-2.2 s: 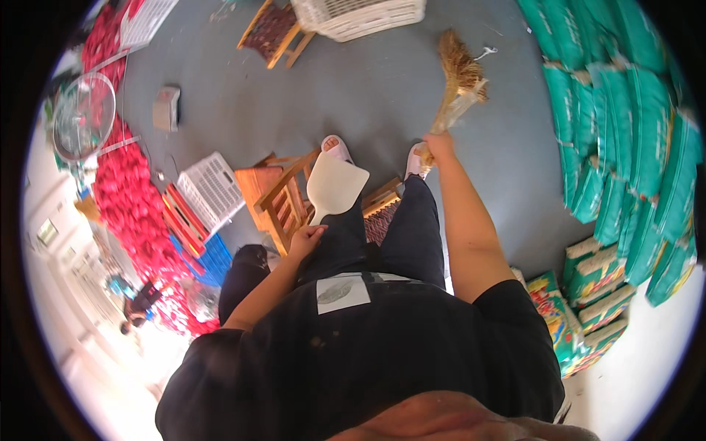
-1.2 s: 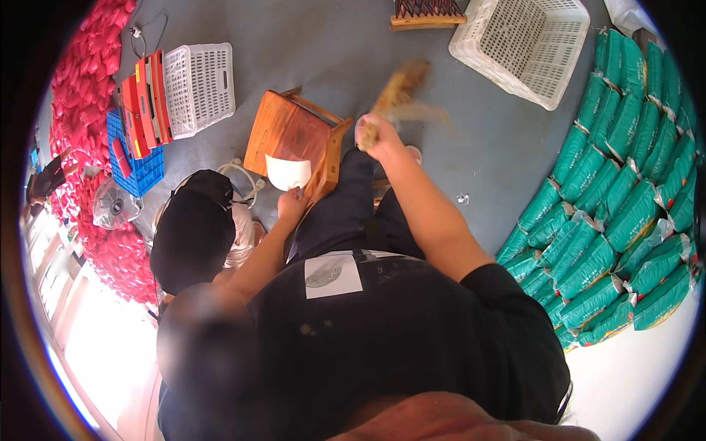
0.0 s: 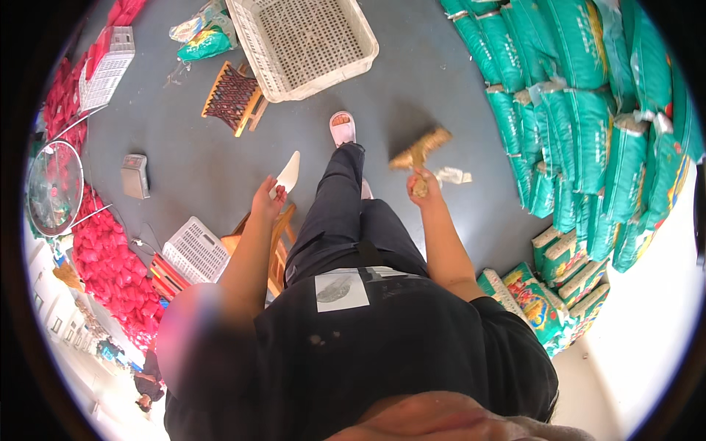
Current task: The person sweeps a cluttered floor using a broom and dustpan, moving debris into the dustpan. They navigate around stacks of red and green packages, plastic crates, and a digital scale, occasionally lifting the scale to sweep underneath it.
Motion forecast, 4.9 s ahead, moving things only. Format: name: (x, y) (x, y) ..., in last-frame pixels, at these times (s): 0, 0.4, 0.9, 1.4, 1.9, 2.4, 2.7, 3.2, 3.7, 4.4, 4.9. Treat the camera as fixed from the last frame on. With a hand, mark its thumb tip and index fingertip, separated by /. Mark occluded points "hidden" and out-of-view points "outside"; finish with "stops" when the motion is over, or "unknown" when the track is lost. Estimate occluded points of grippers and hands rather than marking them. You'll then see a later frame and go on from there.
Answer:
straw broom: (419, 160) (442, 50) outside (437, 14) (397, 22) (342, 180) (355, 97) (388, 88) outside outside outside
white plastic dustpan scoop: (288, 175) (314, 104) (333, 150) (356, 206) (453, 274) (519, 229) (515, 226) (459, 207) (468, 163) (374, 96) (272, 126)
large white perforated basket: (303, 39) (303, 39) (311, 52) (340, 84) (406, 198) (433, 192) (353, 153) stops
left hand: (271, 177)/(277, 182) (310, 94)/(319, 109) (332, 93)/(331, 96) (370, 167)/(371, 169) (455, 235)/(451, 236) (500, 220)/(500, 216) (510, 225)/(509, 222) (502, 210)/(496, 207) (498, 175)/(493, 172) (395, 117)/(391, 118) (308, 143)/(308, 140)
right hand: (422, 171)/(422, 173) (453, 88)/(455, 94) outside/(428, 1) (455, 21)/(459, 25) (479, 29)/(466, 19) (375, 125)/(359, 124) (390, 43)/(381, 44) (434, 25)/(414, 26) outside outside outside

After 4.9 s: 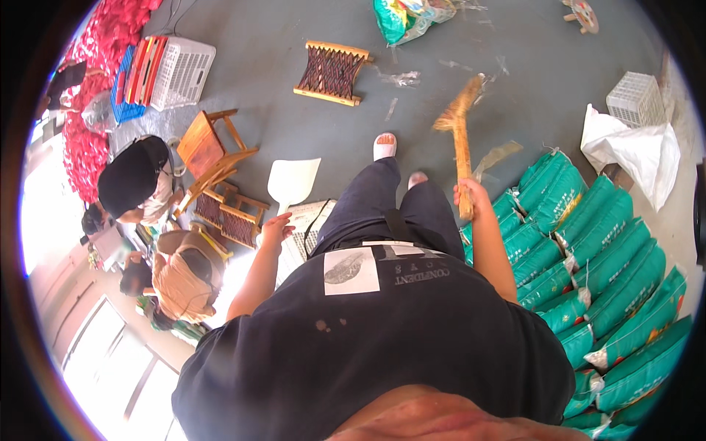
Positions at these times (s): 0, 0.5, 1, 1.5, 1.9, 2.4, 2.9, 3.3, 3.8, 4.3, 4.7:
straw broom: (461, 138) (419, 106) (449, 119) (492, 109) (514, 169) (438, 99) (368, 191) (332, 164) (315, 139) (315, 60) (244, 120)
white plastic dustpan scoop: (292, 183) (320, 214) (322, 182) (309, 183) (329, 184) (338, 236) (372, 277) (389, 311) (379, 261) (353, 238) (311, 240)
left hand: (287, 222)/(290, 217) (309, 245)/(312, 240) (315, 215)/(318, 210) (298, 211)/(302, 206) (318, 221)/(322, 218) (346, 270)/(348, 265) (382, 304)/(383, 298) (405, 323)/(405, 318) (399, 289)/(400, 283) (368, 264)/(368, 260) (315, 261)/(317, 259)
right hand: (460, 178)/(459, 181) (443, 139)/(445, 139) (480, 160)/(482, 155) (507, 162)/(508, 155) (513, 199)/(511, 201) (469, 133)/(469, 136) (409, 186)/(411, 183) (371, 169)/(373, 165) (345, 121)/(351, 121) (353, 63)/(357, 61) (263, 115)/(269, 115)

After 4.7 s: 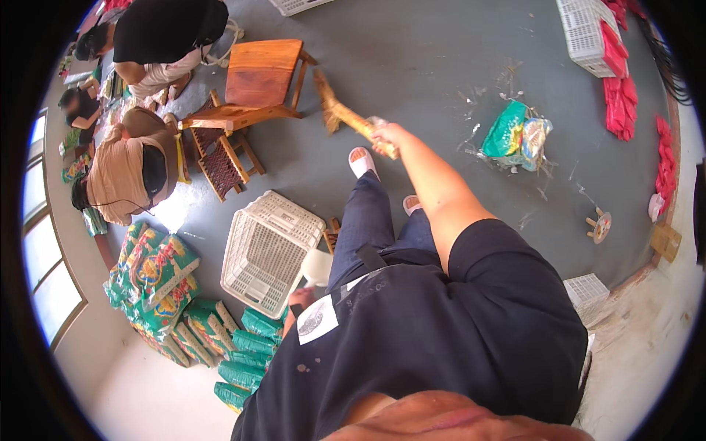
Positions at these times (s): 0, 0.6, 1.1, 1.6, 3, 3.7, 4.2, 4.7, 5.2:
straw broom: (350, 117) (445, 97) (361, 21) (484, 84) outside (541, 72) (567, 20) (557, 88) (515, 52)
white plastic dustpan scoop: (317, 268) (293, 214) (285, 213) (312, 109) outside outside outside outside outside
left hand: (310, 290)/(313, 288) (283, 243)/(287, 239) (286, 250)/(289, 246) (299, 143)/(306, 142) outside outside outside outside outside
right hand: (374, 136)/(376, 138) (469, 137)/(469, 133) (391, 47)/(391, 45) (497, 134)/(501, 134) (518, 9)/(521, 10) (536, 93)/(533, 103) (566, 42)/(566, 44) (540, 95)/(534, 96) (483, 69)/(480, 79)

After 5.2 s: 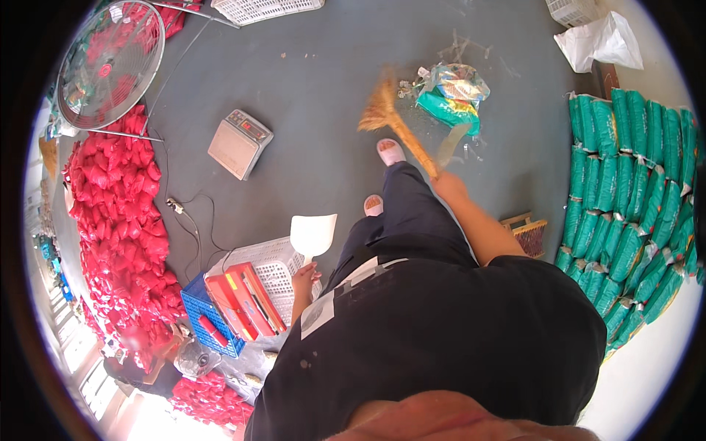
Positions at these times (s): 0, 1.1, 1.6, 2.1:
straw broom: (399, 128) (485, 93) (445, 148) (513, 116)
white plastic dustpan scoop: (312, 236) (385, 226) (374, 237) (381, 199)
crumpled green and clear plastic bag: (452, 96) (500, 90) (506, 89) (516, 86)
left hand: (313, 269)/(315, 264) (380, 275)/(383, 271) (372, 276)/(374, 273) (373, 238)/(374, 233)
right hand: (434, 178)/(441, 178) (521, 123)/(522, 123) (493, 161)/(493, 160) (552, 159)/(548, 143)

